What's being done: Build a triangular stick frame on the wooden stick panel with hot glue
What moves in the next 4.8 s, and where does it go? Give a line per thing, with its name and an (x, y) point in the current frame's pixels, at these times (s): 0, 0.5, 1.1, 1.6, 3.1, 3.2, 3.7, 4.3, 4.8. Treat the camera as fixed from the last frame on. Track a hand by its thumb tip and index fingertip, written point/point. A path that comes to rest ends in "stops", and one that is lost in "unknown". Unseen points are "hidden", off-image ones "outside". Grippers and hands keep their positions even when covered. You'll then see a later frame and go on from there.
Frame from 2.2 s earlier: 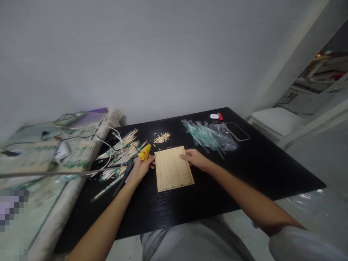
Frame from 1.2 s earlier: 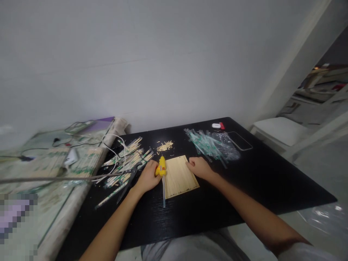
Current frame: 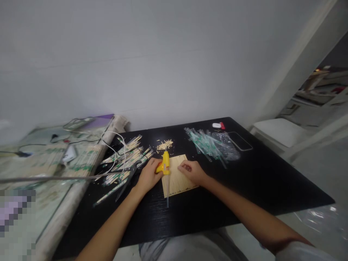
yellow hot glue gun: (165, 163) (170, 155) (183, 132) hidden (182, 133) stops
bundle of bamboo chopsticks: (134, 165) (134, 165) (134, 165) (134, 165) (138, 172) (139, 171) (139, 172) (140, 171) (145, 156)
left hand: (162, 170)/(163, 163) (164, 167)/(162, 157) (159, 166)/(159, 160) (147, 164)/(143, 160) (148, 169)/(149, 166) (148, 168)/(149, 166) (146, 169)/(146, 167) (147, 169)/(149, 167) (150, 154)/(146, 155)
right hand: (178, 168)/(181, 171) (173, 159)/(177, 164) (184, 131)/(183, 132) unknown

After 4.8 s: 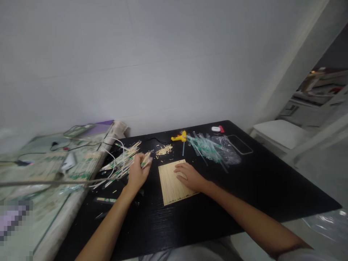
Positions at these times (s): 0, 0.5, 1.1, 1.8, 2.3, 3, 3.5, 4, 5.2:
bundle of bamboo chopsticks: (142, 163) (152, 174) (161, 172) (164, 177) (148, 184) (142, 186) stops
left hand: (149, 160)/(145, 161) (160, 159)/(153, 168) (176, 170)/(174, 171) (173, 183)/(177, 183) (157, 188)/(161, 189) (154, 195)/(156, 190) (154, 192)/(155, 187) (157, 191)/(154, 183) (161, 197)/(162, 193)
right hand: (178, 176)/(174, 173) (173, 169)/(171, 165) (158, 168)/(153, 169) (157, 179)/(147, 182) (137, 186)/(130, 185) (130, 188)/(122, 190) (133, 184)/(123, 182) (137, 185)/(126, 181) (137, 192)/(129, 200)

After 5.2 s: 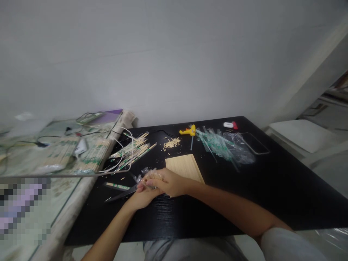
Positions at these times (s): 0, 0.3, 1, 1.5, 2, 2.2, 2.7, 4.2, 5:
left hand: (168, 189)/(168, 184) (166, 191)/(164, 187) (163, 196)/(164, 184) (160, 181)/(169, 173) (158, 180)/(169, 177) (160, 180)/(171, 178) (163, 187)/(165, 181) (159, 180)/(168, 180) (153, 185)/(159, 178)
right hand: (145, 183)/(137, 189) (149, 183)/(143, 189) (151, 182)/(146, 192) (151, 186)/(139, 187) (151, 187)/(141, 186) (153, 187)/(144, 187) (153, 189)/(144, 187) (152, 189)/(145, 189) (151, 188)/(149, 195)

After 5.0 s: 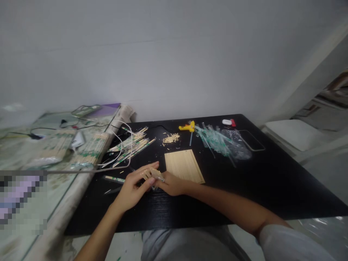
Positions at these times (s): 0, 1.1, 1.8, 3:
bundle of bamboo chopsticks: (154, 175) (151, 177) (147, 158) (148, 153)
bunch of clear green-printed wrappers: hidden hidden (158, 166) (217, 132)
left hand: (153, 178)/(159, 172) (164, 178)/(167, 180) (144, 141)/(150, 146) (154, 144)/(150, 157)
right hand: (151, 181)/(148, 187) (150, 185)/(143, 186) (159, 177)/(158, 180) (219, 140)/(226, 132)

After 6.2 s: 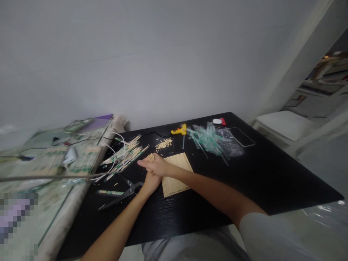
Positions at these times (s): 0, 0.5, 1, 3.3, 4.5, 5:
bundle of bamboo chopsticks: (153, 161) (152, 161) (153, 161) (155, 161) (144, 155) (144, 155)
left hand: (163, 168)/(162, 165) (164, 165)/(163, 160) (162, 168)/(163, 164) (163, 170)/(165, 168) (143, 161)/(139, 159) (141, 160)/(140, 162)
right hand: (133, 164)/(150, 168) (134, 163)/(151, 168) (136, 162)/(152, 167) (140, 158)/(154, 165) (175, 167)/(173, 168) (176, 167)/(174, 168)

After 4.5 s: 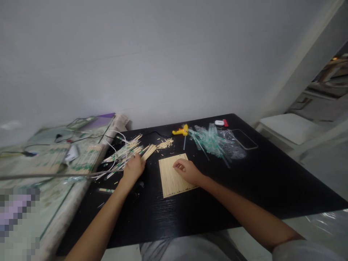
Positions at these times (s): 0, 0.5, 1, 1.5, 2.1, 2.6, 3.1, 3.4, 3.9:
single bamboo stick: hidden hidden (180, 171) (184, 171) (185, 172) (185, 172) (184, 160) (182, 158) (185, 156)
dark metal cutting shears: (132, 188) (132, 188) (132, 188) (128, 191) (128, 191) (152, 177) (169, 169) (167, 168) (167, 166)
left hand: (143, 161)/(139, 159) (142, 160)/(141, 162) (167, 177)/(163, 180) (126, 206)/(134, 181) (115, 199)/(129, 185) (150, 188)/(159, 174) (169, 176)/(174, 165) (169, 176)/(173, 164) (165, 173)/(167, 162)
right hand: (176, 168)/(174, 169) (176, 168)/(174, 169) (170, 175)/(165, 172) (171, 173)/(173, 174) (171, 173)/(172, 175) (175, 169)/(170, 167) (185, 162)/(177, 162) (174, 173)/(176, 162) (175, 165)/(179, 159)

